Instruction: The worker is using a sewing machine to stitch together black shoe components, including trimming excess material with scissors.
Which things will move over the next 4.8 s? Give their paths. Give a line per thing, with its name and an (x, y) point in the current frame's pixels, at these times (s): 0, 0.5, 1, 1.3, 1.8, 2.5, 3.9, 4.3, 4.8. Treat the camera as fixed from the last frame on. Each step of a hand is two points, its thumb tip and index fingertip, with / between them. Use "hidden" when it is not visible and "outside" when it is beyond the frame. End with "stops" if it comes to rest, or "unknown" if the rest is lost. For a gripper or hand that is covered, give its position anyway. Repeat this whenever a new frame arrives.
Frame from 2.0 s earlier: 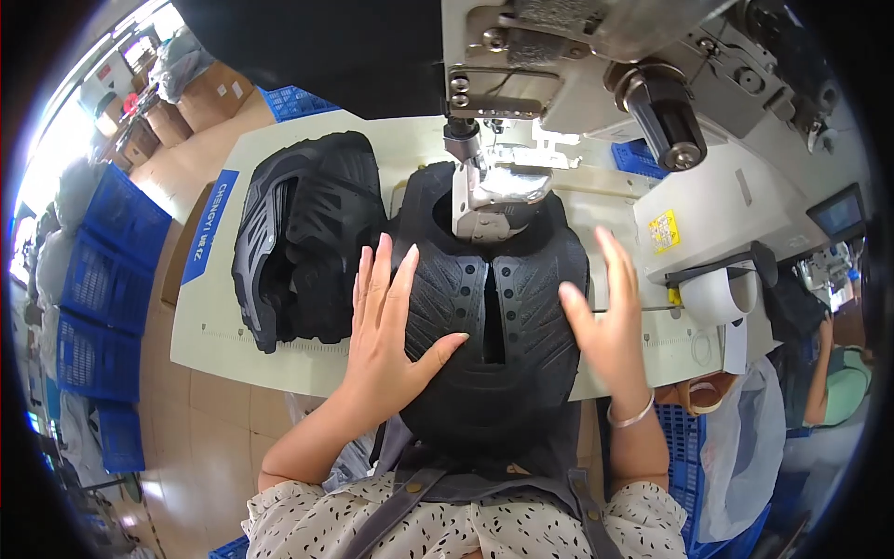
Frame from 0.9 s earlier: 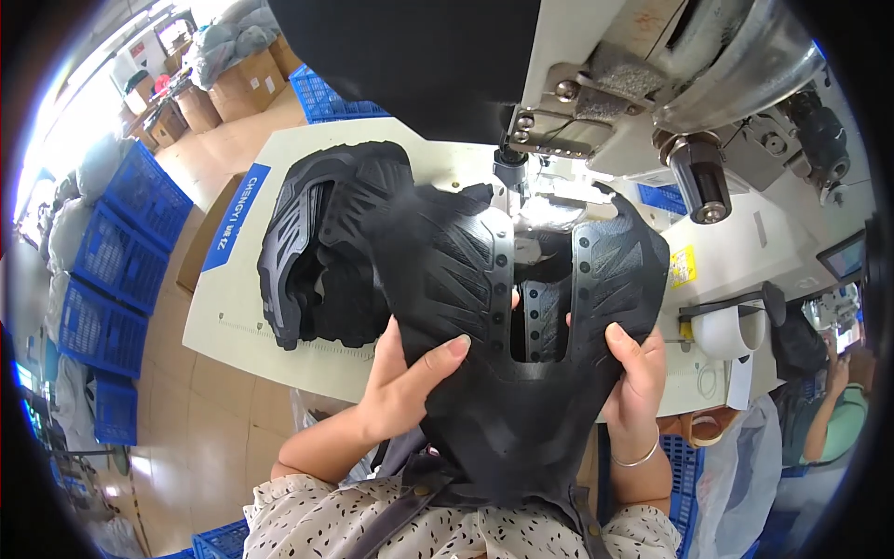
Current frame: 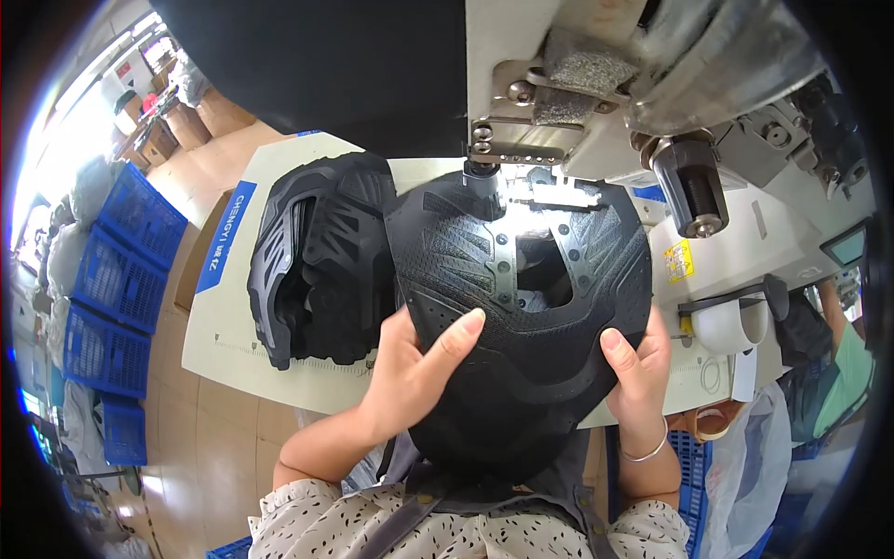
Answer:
black shoe upper: (520, 319) (527, 263) (534, 241) (528, 239) (506, 247) (491, 251) (523, 256) (512, 255) (507, 274)
left hand: (469, 302)/(475, 318) (472, 256)/(480, 280) (467, 200)/(484, 204) (465, 241)/(480, 248) (471, 289)/(484, 291) (497, 275)/(501, 294) (488, 253)/(497, 264) (483, 235)/(491, 259) (516, 305)/(525, 309)
right hand: (613, 328)/(614, 280) (608, 284)/(600, 255) (584, 270)/(576, 258) (565, 294)/(551, 293) (513, 323)/(503, 325) (619, 247)/(614, 223) (619, 233)/(616, 209) (619, 244)/(615, 216) (601, 314)/(594, 277)

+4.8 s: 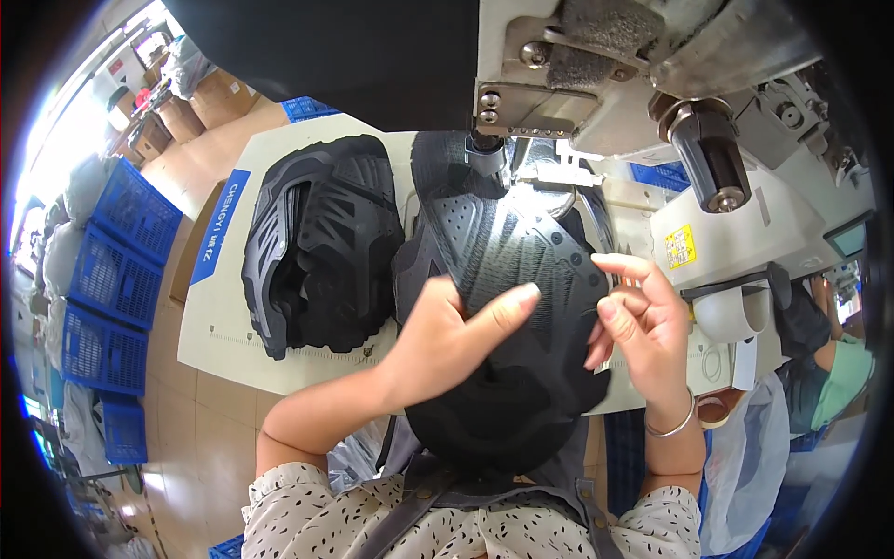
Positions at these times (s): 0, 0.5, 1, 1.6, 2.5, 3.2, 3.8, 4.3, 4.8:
black shoe upper: (510, 259) (518, 261) (512, 251) (515, 205) (169, 240) (312, 236) (317, 242) stops
left hand: (519, 290)/(529, 295) (462, 292)/(477, 288) (428, 283)/(435, 290) (430, 201)/(437, 213) (150, 312)/(169, 236) (268, 213)/(265, 213) (467, 352)/(437, 249) (464, 352)/(416, 244) (444, 345)/(471, 304)
right hand: (606, 300)/(599, 262) (619, 286)/(613, 250) (638, 314)/(634, 282) (632, 237)/(623, 221) (634, 281)/(623, 255) (592, 321)/(602, 278) (594, 291)/(597, 255) (571, 366)/(566, 324) (606, 359)/(581, 309)

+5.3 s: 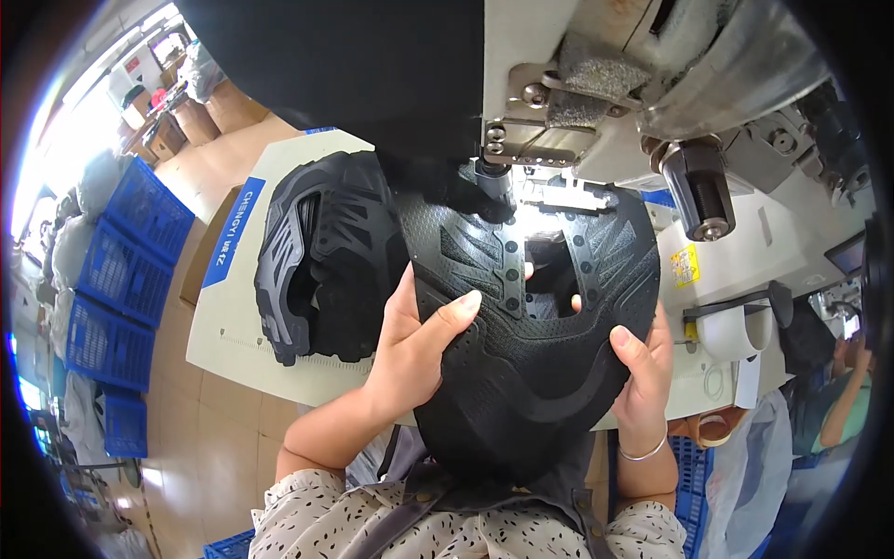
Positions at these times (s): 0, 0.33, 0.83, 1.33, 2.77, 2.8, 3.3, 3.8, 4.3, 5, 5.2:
black shoe upper: (531, 324) (527, 322) (533, 271) (540, 246) (521, 261) (522, 261) (528, 257) (521, 263) (521, 283) (522, 283) (519, 268)
left hand: (471, 300)/(482, 247) (481, 310)/(494, 296) (486, 262)/(503, 264) (484, 210)/(493, 207) (505, 247)/(509, 254) (506, 246)/(509, 253) (502, 237)/(504, 240) (501, 234)/(507, 238) (531, 309)/(535, 324) (448, 301)/(456, 297) (448, 266)/(449, 268)
right hand: (616, 329)/(612, 272) (613, 347)/(613, 306) (613, 301)/(601, 280) (579, 288)/(566, 279) (638, 244)/(634, 214) (637, 242)/(633, 211) (633, 238)/(630, 207) (632, 267)/(630, 231) (606, 331)/(608, 283) (637, 317)/(637, 290) (636, 294)/(634, 262)

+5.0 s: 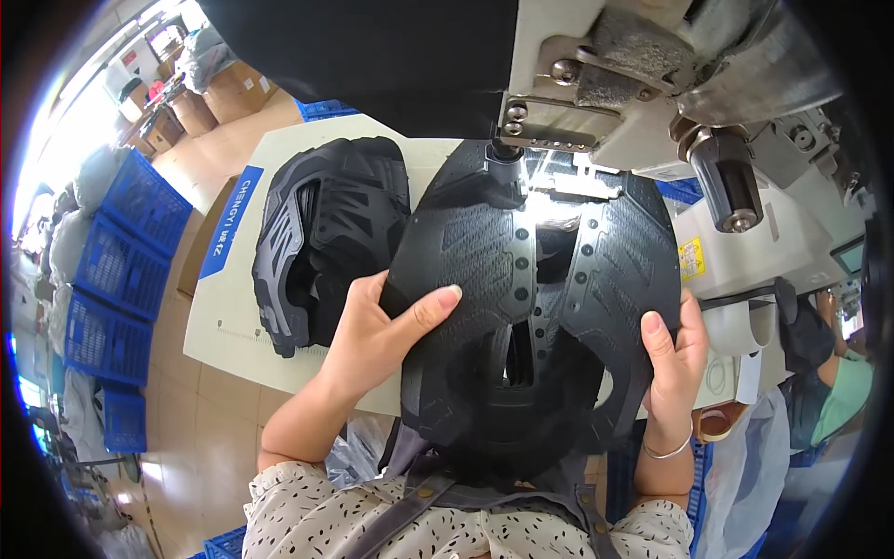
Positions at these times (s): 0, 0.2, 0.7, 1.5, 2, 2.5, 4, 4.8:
black shoe upper: (534, 273) (531, 257) (531, 211) (327, 244) (332, 244) stops
black shoe upper: (510, 377) (510, 377) (510, 377) (510, 377) (510, 377) (521, 356) (545, 310) (561, 241)
left hand: (457, 291)/(463, 287) (456, 254)/(456, 257) (456, 188)/(448, 192) (270, 237)/(265, 206) (271, 235)/(272, 210) (491, 369)/(475, 284) (488, 272)/(491, 256) (493, 194)/(502, 190)
right hand: (647, 310)/(646, 282) (646, 286)/(643, 254) (635, 227)/(627, 209) (604, 268)/(598, 247) (591, 289)/(601, 250) (620, 265)/(629, 258) (627, 324)/(619, 285) (618, 255)/(607, 236)

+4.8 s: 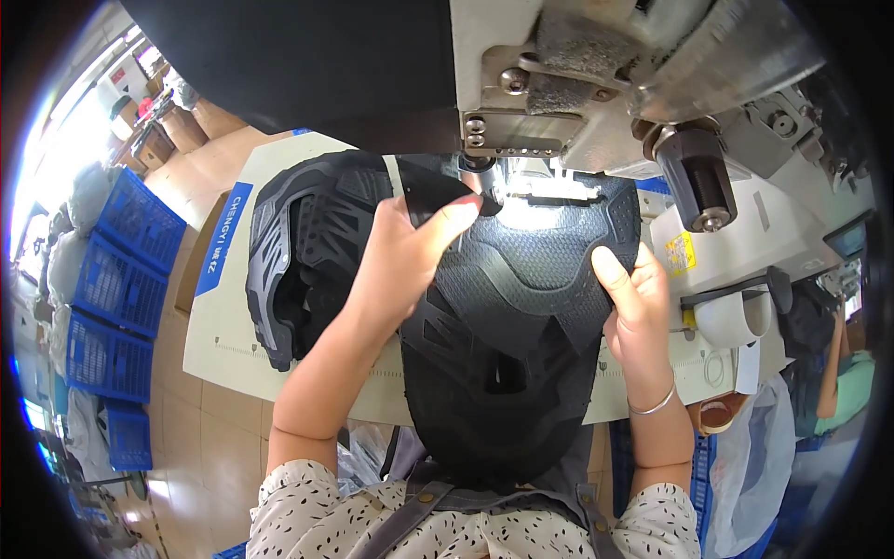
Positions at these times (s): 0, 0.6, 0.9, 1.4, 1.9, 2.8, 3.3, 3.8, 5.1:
black shoe upper: (531, 249) (524, 247) (519, 246) (497, 257) (513, 253) (511, 249) (502, 272) (506, 275) (509, 229)
left hand: (471, 202)/(480, 197) (468, 260)/(476, 271) (473, 293)/(486, 299) (495, 267)/(505, 272) (490, 247)/(495, 250) (477, 227)/(482, 225) (510, 287)/(519, 289) (485, 297)/(498, 291) (425, 239)/(431, 251)
right hand: (601, 255)/(590, 236) (563, 294)/(548, 295) (528, 314)/(519, 313) (548, 381)/(538, 368) (629, 232)/(628, 207) (625, 243)/(622, 205) (596, 322)/(591, 284) (646, 222)/(632, 192) (624, 240)/(614, 214)

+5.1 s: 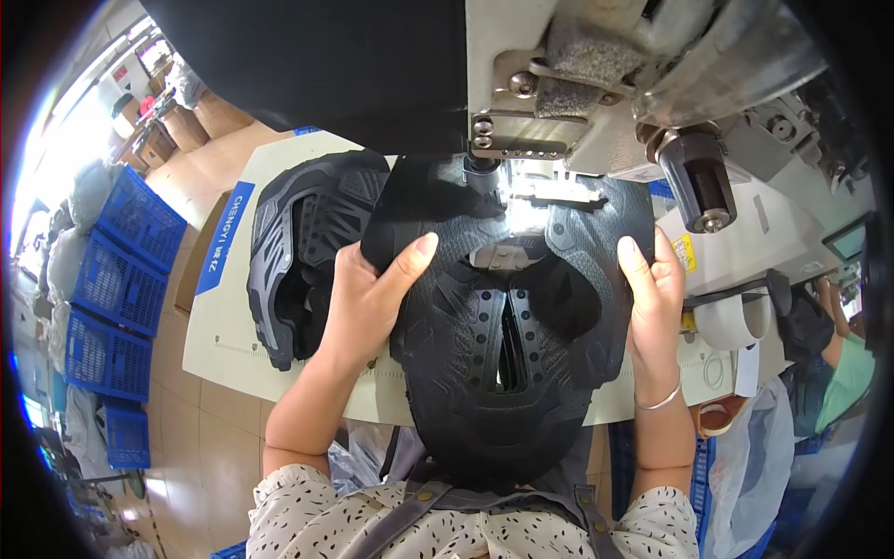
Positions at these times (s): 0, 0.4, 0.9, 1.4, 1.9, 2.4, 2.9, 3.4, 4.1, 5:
black shoe upper: (514, 231) (516, 215) (321, 240) (309, 239) (312, 247) (313, 237) (302, 222) stops
black shoe upper: (503, 363) (503, 363) (503, 363) (503, 363) (503, 363) (503, 363) (503, 363) (505, 357) (493, 356) (524, 320)
stack of black and grey shoe uppers: (314, 261) (314, 261) (314, 261) (314, 261) (314, 261) (302, 257) (299, 233) stops
left hand: (430, 240)/(436, 252) (416, 189)/(419, 186) (258, 237)/(258, 217) (239, 231)/(241, 214) (258, 244)/(255, 233) (349, 289)/(331, 236) (357, 268)/(364, 207) (367, 309)/(358, 291) (448, 348)/(481, 301) (479, 306)/(500, 309)
right hand: (627, 242)/(617, 217) (622, 215)/(611, 195) (585, 208)/(576, 193) (588, 275)/(595, 254) (579, 297)/(588, 258) (573, 306)/(604, 240) (585, 286)/(605, 242) (607, 266)/(601, 255) (627, 250)/(609, 236) (598, 351)/(605, 302)

